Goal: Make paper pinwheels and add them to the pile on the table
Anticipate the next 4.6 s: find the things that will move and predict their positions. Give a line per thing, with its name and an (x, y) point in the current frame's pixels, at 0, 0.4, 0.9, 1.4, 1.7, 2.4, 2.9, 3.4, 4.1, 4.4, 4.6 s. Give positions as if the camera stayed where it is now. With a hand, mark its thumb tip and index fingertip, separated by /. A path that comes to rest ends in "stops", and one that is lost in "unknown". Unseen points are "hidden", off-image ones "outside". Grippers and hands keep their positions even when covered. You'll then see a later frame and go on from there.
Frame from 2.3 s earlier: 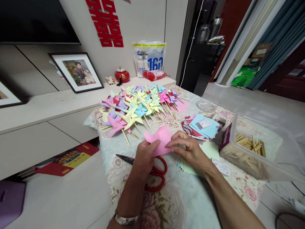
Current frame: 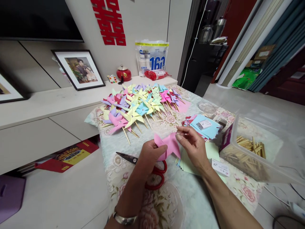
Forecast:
pink paper pinwheel: (168, 146) (164, 152) (167, 152) (168, 152) (170, 146) (171, 140) (169, 144) (162, 142) (159, 142) (160, 143) (161, 143)
right hand: (177, 136)/(176, 130) (169, 150)/(166, 131) (170, 153)/(165, 133) (171, 153)/(165, 132) (171, 148)/(170, 127) (173, 140)/(174, 125) (172, 143)/(172, 126) (170, 143)/(171, 126) (166, 149)/(163, 150) (166, 148)/(168, 151) (167, 148)/(170, 151)

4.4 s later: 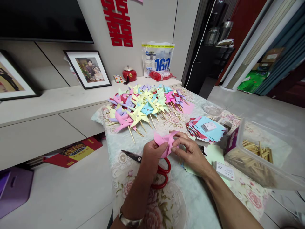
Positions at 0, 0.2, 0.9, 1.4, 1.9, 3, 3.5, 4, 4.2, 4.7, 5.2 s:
small metal pin: hidden hidden hidden hidden hidden hidden hidden hidden (192, 138) (167, 143) (171, 143)
left hand: (170, 142)/(169, 141) (172, 144)/(170, 142) (172, 145)/(171, 146) (172, 145)/(171, 147) (172, 145)/(171, 146) (170, 141)/(169, 139) stops
right hand: (171, 148)/(172, 151) (172, 148)/(175, 152) (173, 148)/(175, 152) (173, 148)/(174, 152) (173, 148)/(174, 152) (200, 148)/(200, 152) (201, 146)/(198, 149) (204, 143)/(202, 147) (195, 139)/(195, 141) (169, 148)/(167, 148) (173, 142)/(172, 144)

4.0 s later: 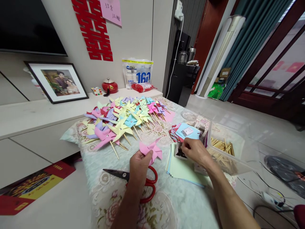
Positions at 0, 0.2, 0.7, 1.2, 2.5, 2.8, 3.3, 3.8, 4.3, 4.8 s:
small metal pin: hidden (173, 144) (151, 153) (156, 151) hidden hidden hidden hidden (154, 152) (154, 151)
right hand: (185, 147)/(183, 150) (175, 144)/(175, 146) (154, 157)/(152, 157) (157, 150)/(157, 153) (158, 150)/(158, 154) (158, 150)/(159, 154) (158, 150)/(159, 155) (157, 149)/(158, 154) (157, 150)/(157, 153) (156, 150)/(156, 152)

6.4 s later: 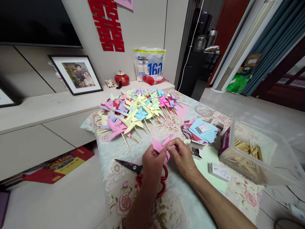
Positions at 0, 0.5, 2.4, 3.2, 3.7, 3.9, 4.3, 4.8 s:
pink paper pinwheel: (163, 146) (165, 146) (166, 148) (162, 146) (168, 146) (169, 146) (175, 176) (162, 186)
wooden stick: hidden hidden hidden hidden hidden hidden (163, 153) (163, 145)
left hand: (168, 148)/(165, 145) (170, 147)/(167, 143) (168, 146)/(166, 145) (164, 145)/(164, 143) (171, 149)/(168, 143) (173, 150)/(170, 143) (154, 141)/(159, 139) (157, 141)/(157, 140)
right hand: (168, 146)/(169, 149) (169, 145)/(169, 146) (248, 125)/(249, 125) (164, 158)/(165, 157) (168, 148)/(168, 147) (171, 146)/(171, 146) (180, 175)/(177, 169) (165, 186)/(162, 183)

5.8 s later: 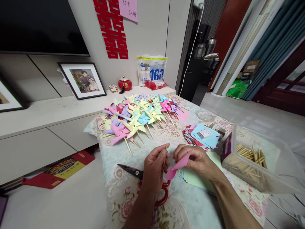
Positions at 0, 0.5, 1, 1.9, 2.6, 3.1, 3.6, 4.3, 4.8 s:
pink paper pinwheel: (177, 168) (177, 168) (186, 156) (178, 160) (180, 159) (180, 159) (176, 158) stops
wooden stick: (166, 153) (165, 155) (159, 156) (174, 152) (175, 151) (175, 152) (174, 152) (173, 153) hidden
left hand: (167, 150)/(167, 145) (166, 149)/(166, 143) (161, 148)/(157, 139) (174, 156)/(176, 149) (174, 156)/(176, 150) (175, 157)/(177, 150) (170, 159)/(176, 151) (166, 161)/(175, 153) (164, 161)/(174, 153)
right hand: (180, 163)/(178, 167) (181, 163)/(180, 164) (187, 153)/(185, 152) (182, 152)/(177, 156) (183, 151)/(177, 155) (183, 151)/(178, 155) (179, 152)/(174, 150) stops

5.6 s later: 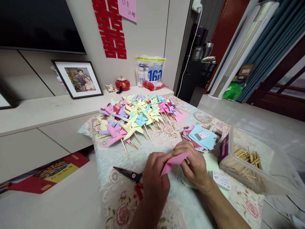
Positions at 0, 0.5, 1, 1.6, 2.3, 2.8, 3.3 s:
pink paper pinwheel: (174, 162) (175, 160) (173, 154) (174, 153) (174, 154) (173, 152) (176, 154)
left hand: (163, 165)/(174, 156) (175, 166)/(175, 165) (178, 154)/(173, 165) (180, 152)/(178, 163) (180, 152)/(175, 160) (173, 154)/(173, 159) (172, 155)/(175, 159)
right hand: (178, 155)/(174, 156) (177, 157)/(177, 156) (178, 152)/(176, 141) (184, 147)/(177, 142) (183, 147)/(175, 148) (177, 151)/(178, 149) (176, 153)/(182, 158)

